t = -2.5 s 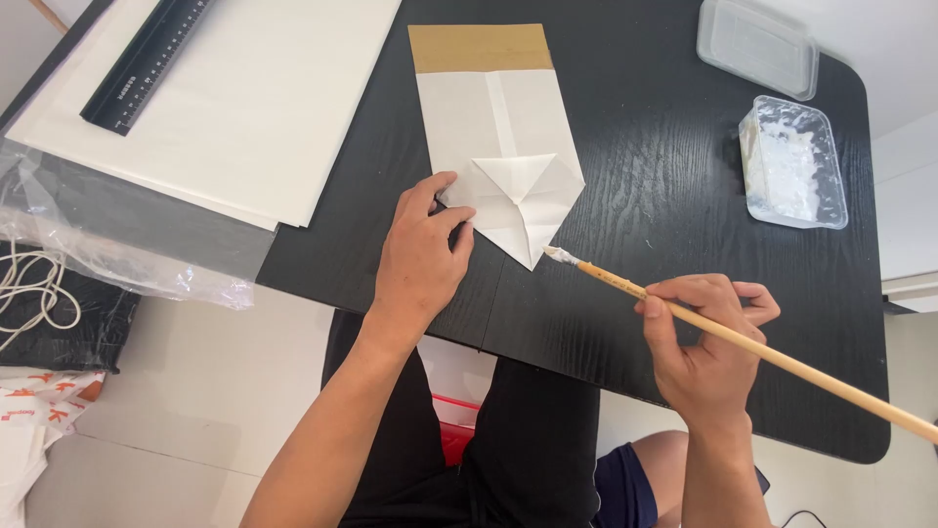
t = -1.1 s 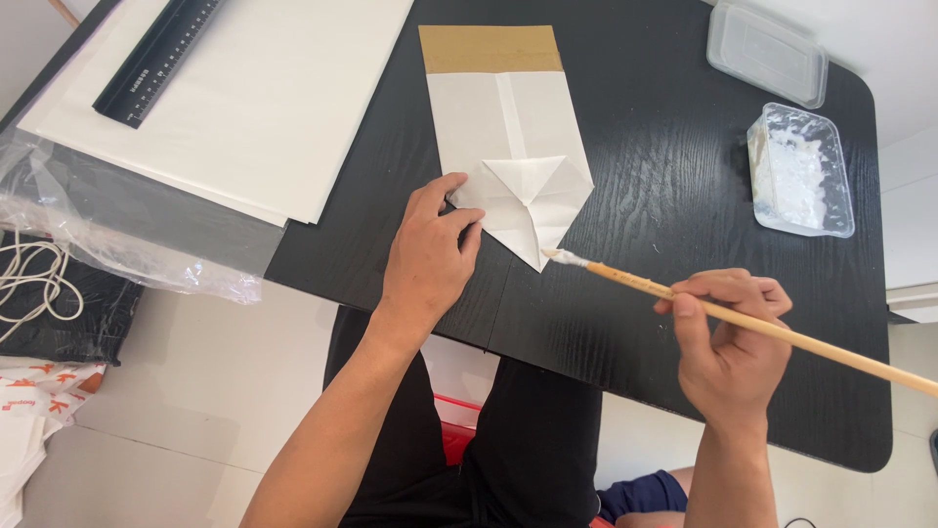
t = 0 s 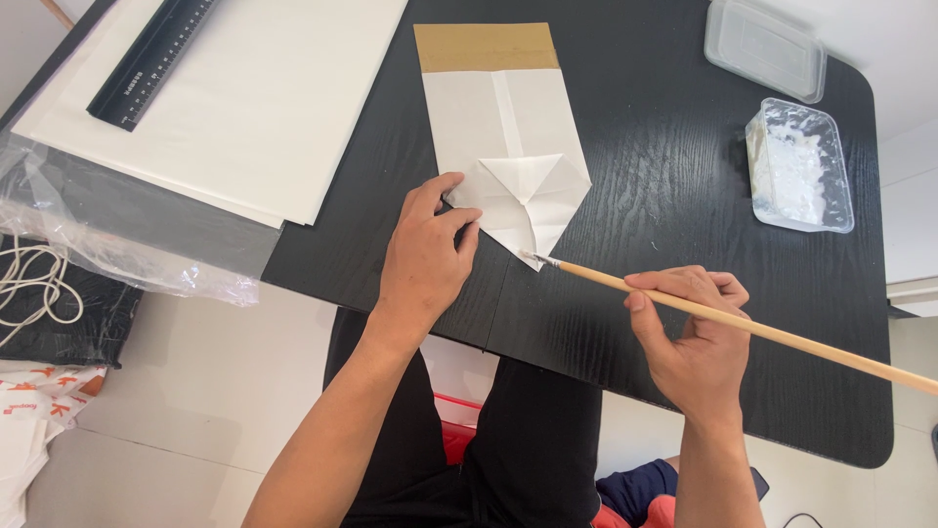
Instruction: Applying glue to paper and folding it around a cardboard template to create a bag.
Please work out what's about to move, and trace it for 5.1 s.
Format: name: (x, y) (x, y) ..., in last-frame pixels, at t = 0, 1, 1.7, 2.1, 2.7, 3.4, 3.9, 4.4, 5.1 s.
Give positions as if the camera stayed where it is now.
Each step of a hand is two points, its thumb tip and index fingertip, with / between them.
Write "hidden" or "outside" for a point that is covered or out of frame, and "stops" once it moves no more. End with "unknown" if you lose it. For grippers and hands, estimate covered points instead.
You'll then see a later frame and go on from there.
wooden glue brush: (733, 321) (751, 323) (757, 323) (749, 348) (765, 337) (910, 233) (836, 252) stops
folded white paper bag: (507, 154) (507, 154) (507, 155) (506, 154) (507, 155) (512, 156) (512, 155) (513, 172) (513, 178)
left hand: (472, 229)/(474, 220) (472, 226)/(477, 216) (475, 226)/(478, 214) (474, 226)/(477, 214) (474, 226)/(478, 215) (475, 224)/(483, 217) (478, 224)/(489, 212) (489, 232)/(486, 234) (491, 236)/(487, 230)
right hand: (630, 285)/(630, 282) (666, 293)/(665, 295) (655, 268)/(650, 276) (635, 293)/(635, 298) (695, 289)/(688, 297) (874, 211)/(883, 207) (823, 259)/(870, 230) unknown

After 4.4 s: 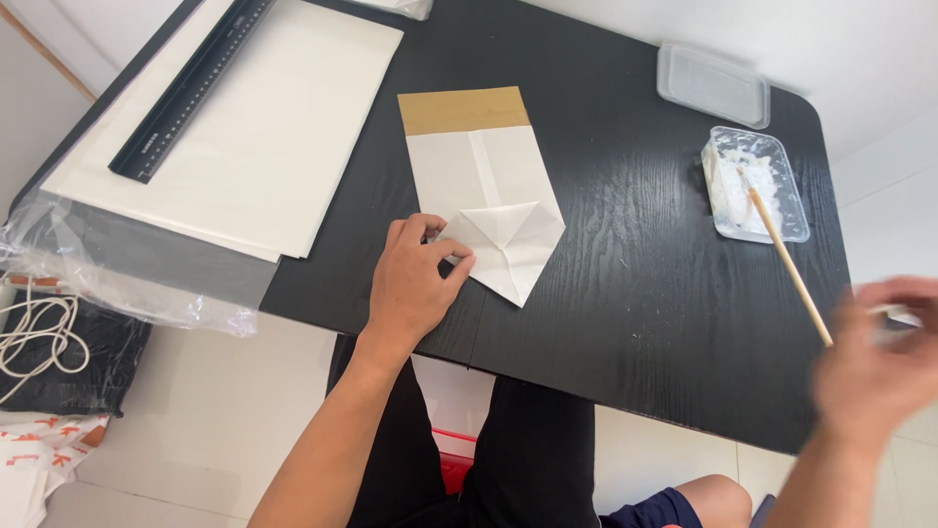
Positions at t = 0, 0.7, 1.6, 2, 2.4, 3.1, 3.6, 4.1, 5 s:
brown cardboard template: (465, 111) (465, 111) (466, 115) (469, 121) (479, 126) (493, 127) stops
left hand: (468, 258)/(467, 261) (470, 262)/(467, 257) (523, 329)/(507, 268) (507, 304)/(509, 246) (496, 287)/(499, 237) (498, 287)/(502, 247) (499, 289)/(499, 249) (501, 288)/(504, 256) (511, 301)/(510, 260)

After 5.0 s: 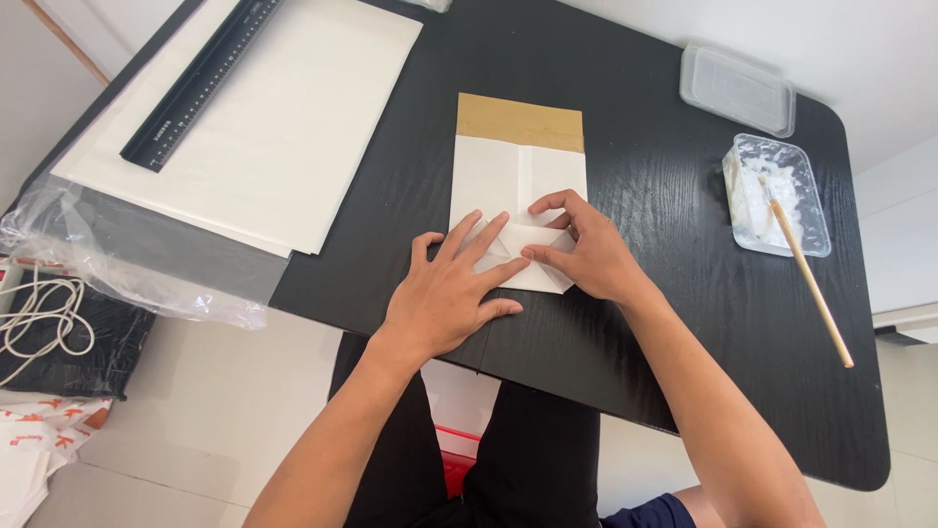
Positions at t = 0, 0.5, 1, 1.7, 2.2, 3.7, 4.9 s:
left hand: (524, 304)/(524, 261) (505, 328)/(489, 284) (510, 287)/(513, 263) (499, 284)/(516, 250) (511, 255)/(515, 234) (520, 248)/(527, 235) (520, 238)/(523, 229)
right hand: (524, 251)/(535, 213) (525, 250)/(535, 210) (519, 277)/(519, 245) (507, 347)/(545, 269) (512, 346)/(531, 283) (522, 342)/(532, 291) (533, 331)/(546, 286)

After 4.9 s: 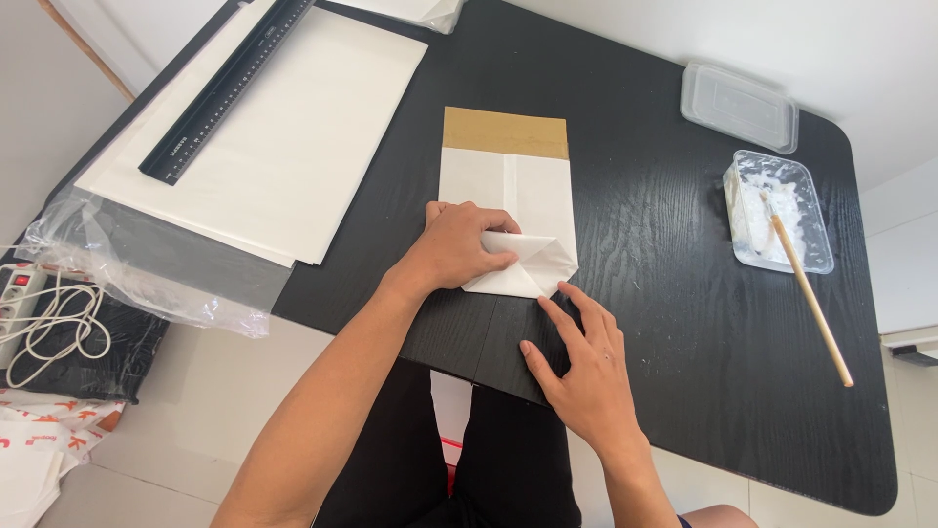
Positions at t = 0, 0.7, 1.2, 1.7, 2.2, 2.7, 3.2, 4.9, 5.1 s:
folded white paper bag: (509, 220) (508, 224) (508, 225) (507, 221) (521, 260) (523, 303) (456, 374) (708, 335) (749, 301)
brown cardboard template: (506, 133) (508, 137) (507, 137) (505, 134) (512, 169) (513, 197) (378, 220) (201, 284) (352, 231)
left hand: (515, 253)/(519, 243) (511, 257)/(517, 254) (508, 261)/(515, 259) (509, 256)/(515, 256) (527, 303)/(531, 299) (531, 419)/(530, 369) (378, 294)/(298, 171) (2, 257)/(34, 261) (219, 224)/(175, 180)
right hand: (527, 344)/(540, 300) (523, 344)/(542, 294) (522, 342)/(541, 292) (548, 339)/(554, 302) (534, 399)/(534, 329) (564, 372)/(539, 336) (524, 472)/(522, 429) (723, 408)/(734, 384) (768, 401)/(800, 351)

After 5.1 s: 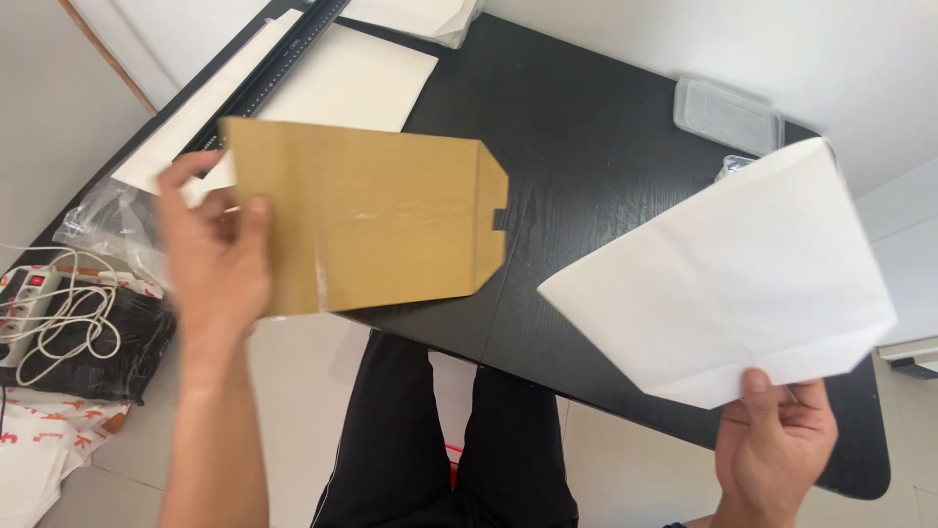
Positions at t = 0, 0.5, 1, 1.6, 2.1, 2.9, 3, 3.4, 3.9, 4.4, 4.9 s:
folded white paper bag: (733, 282) (620, 268) (545, 209) outside outside outside outside outside stops
brown cardboard template: (366, 217) (471, 249) (497, 246) stops
black metal ruler: (271, 70) (271, 70) (271, 70) (251, 47) (214, 28) (229, 33) (228, 34) (228, 32) (236, 45) (244, 48) (253, 52)
left hand: (248, 204)/(213, 162) (418, 210)/(431, 187) (369, 134)/(380, 114) (276, 82)/(248, 41) (252, 45)/(236, 12) (278, 54)/(266, 30) (278, 54)/(266, 31) (283, 59)/(271, 36) (288, 68)/(279, 46) (292, 72)/(284, 53) (298, 80)/(287, 55)
right hand: (752, 372)/(781, 327) (680, 339)/(677, 327) (637, 230)/(665, 210) (518, 15)/outside outside (408, 27)/(443, 17) (406, 29)/(442, 16) (400, 25)/(431, 1) (397, 24)/outside (400, 27)/(444, 7) (397, 28)/outside

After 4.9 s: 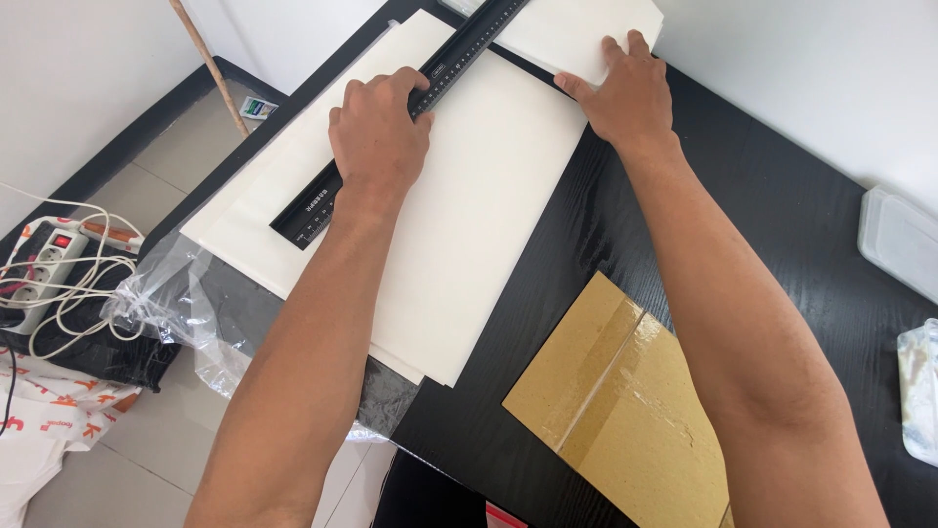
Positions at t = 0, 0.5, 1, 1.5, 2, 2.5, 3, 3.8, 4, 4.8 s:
brown cardboard template: (646, 414) (646, 414) (646, 414) (646, 414) (646, 414) (646, 414) (646, 414) (646, 414) (646, 414) (703, 444)
black metal ruler: (403, 113) (400, 115) (422, 93) (420, 101) (449, 98) (434, 101) (427, 107) (426, 110) (426, 107) (432, 145)
flat white paper sheet: (412, 205) (412, 205) (412, 205) (412, 205) (412, 205) (426, 199) (420, 200) (439, 222) (451, 232) (499, 313)
left hand: (424, 121)/(419, 90) (425, 119)/(418, 89) (426, 117)/(428, 91) (383, 153)/(401, 130) (326, 223)/(327, 189) (292, 195)/(311, 196) (290, 193)/(311, 196) (291, 197)/(315, 196) (289, 195)/(313, 192) (542, 323)/(540, 291)
right hand: (559, 74)/(609, 40) (557, 71)/(612, 25) (492, 294)/(486, 242) (438, 388)/(434, 356) (462, 354)/(443, 347) (465, 348)/(468, 350) (456, 350)/(455, 336) (466, 365)/(469, 375) (471, 381)/(473, 391) outside/(651, 482)

